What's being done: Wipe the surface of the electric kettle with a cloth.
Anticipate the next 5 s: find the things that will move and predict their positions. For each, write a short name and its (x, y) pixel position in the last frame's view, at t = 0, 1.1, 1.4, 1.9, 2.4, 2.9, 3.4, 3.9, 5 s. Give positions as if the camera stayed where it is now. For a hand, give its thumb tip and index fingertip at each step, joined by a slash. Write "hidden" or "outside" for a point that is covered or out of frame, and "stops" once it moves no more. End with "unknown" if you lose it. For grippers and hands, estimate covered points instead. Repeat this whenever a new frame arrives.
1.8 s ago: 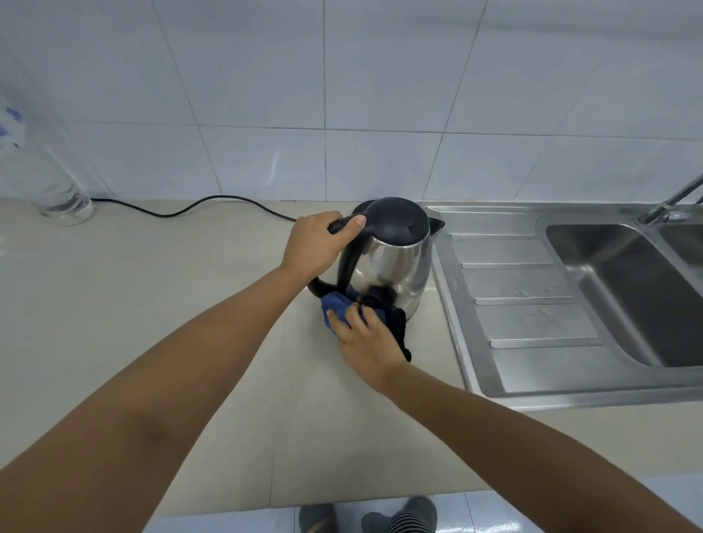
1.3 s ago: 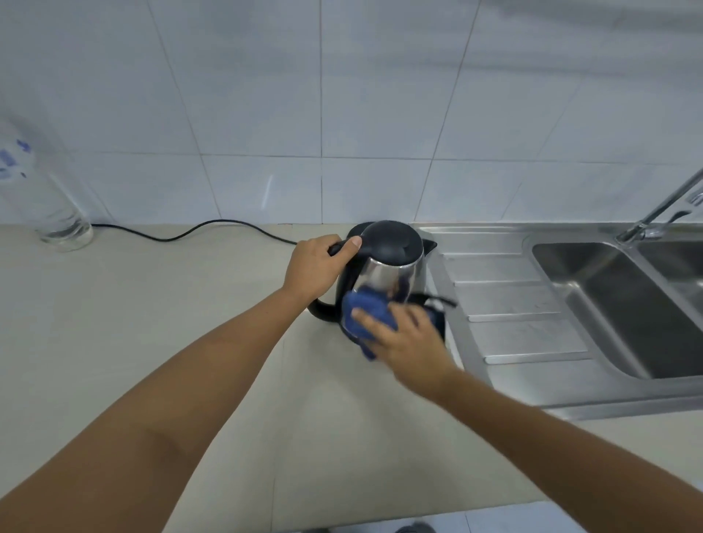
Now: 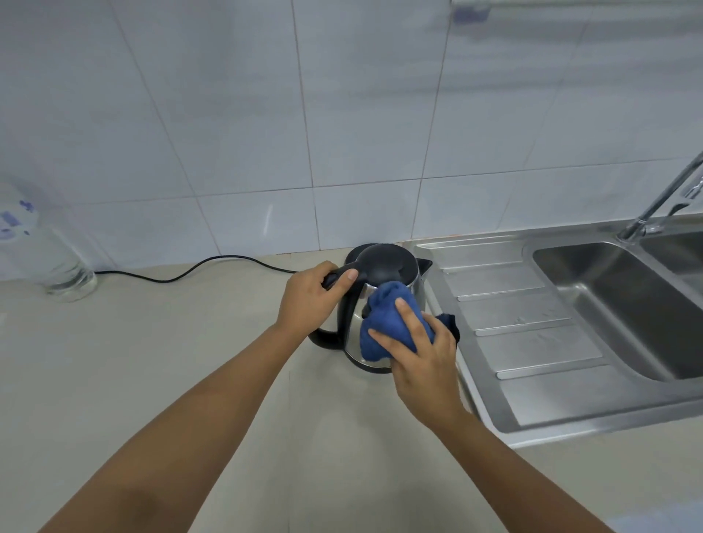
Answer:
steel electric kettle with black lid: (379, 303) (381, 300) (381, 299) (386, 295) (385, 297) (384, 302) (386, 302) (405, 314) (397, 309)
blue cloth with black trim: (398, 321) (416, 307) (413, 308) (397, 340) (404, 345) (420, 332) (442, 337) (458, 308) (425, 292)
left hand: (349, 268)/(339, 283) (348, 266)/(339, 281) (348, 267)/(342, 272) (348, 267)/(340, 273) (349, 267)/(337, 279) (351, 267)/(340, 281) (345, 261)/(337, 257) (373, 255)/(375, 256) (367, 283)/(344, 269)
right hand: (397, 345)/(378, 324) (407, 290)/(436, 271) (399, 295)/(436, 272) (390, 326)/(422, 314) (414, 329)/(435, 333) (423, 313)/(446, 296) (433, 321)/(456, 299) (451, 285)/(451, 275) (419, 264)/(411, 250)

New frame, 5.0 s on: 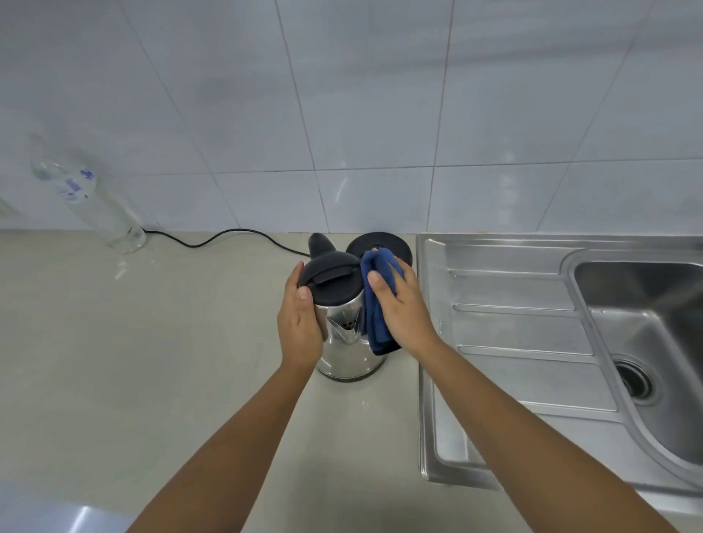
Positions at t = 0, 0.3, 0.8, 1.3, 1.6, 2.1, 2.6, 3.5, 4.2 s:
blue cloth with black trim: (380, 299) (385, 324) (387, 303) (375, 283) (387, 331) (384, 309) (384, 310) (382, 323) (433, 337)
left hand: (302, 283)/(301, 263) (302, 282)/(307, 264) (301, 281)/(311, 267) (300, 283)/(310, 265) (300, 280)/(311, 264) (301, 282)/(309, 269) (304, 279)/(310, 266) (306, 279)/(307, 266) (316, 288)/(308, 275)
right hand: (371, 269)/(379, 251) (379, 306)/(397, 282) (374, 267)/(370, 291) (361, 251)/(357, 272) (392, 304)/(397, 308) (369, 299)/(390, 277) (374, 296)/(390, 272) (378, 307)/(401, 283) (413, 328)/(423, 299)

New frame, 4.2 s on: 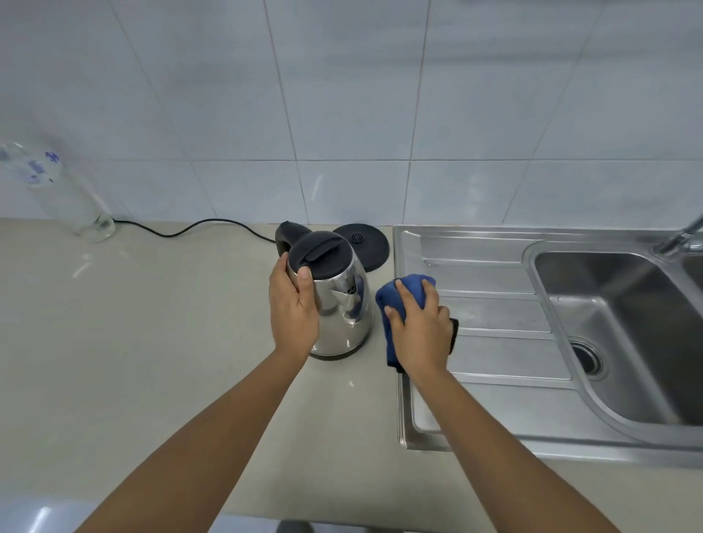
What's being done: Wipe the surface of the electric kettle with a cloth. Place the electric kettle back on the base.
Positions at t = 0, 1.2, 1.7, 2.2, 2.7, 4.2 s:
steel electric kettle with black lid: (332, 292) (314, 296) (318, 307) (322, 298) (339, 236) (354, 203)
blue cloth with black trim: (411, 316) (426, 361) stops
left hand: (302, 266)/(293, 257) (296, 246)/(289, 221) (283, 267)/(269, 247) (309, 273)/(276, 236) (317, 190)/(292, 189) (343, 167)/(311, 163)
right hand: (392, 308)/(401, 282) (306, 321)/(368, 300) (338, 324)/(372, 297) (353, 299)/(375, 287) (377, 231)/(380, 230) (386, 191)/(383, 199)

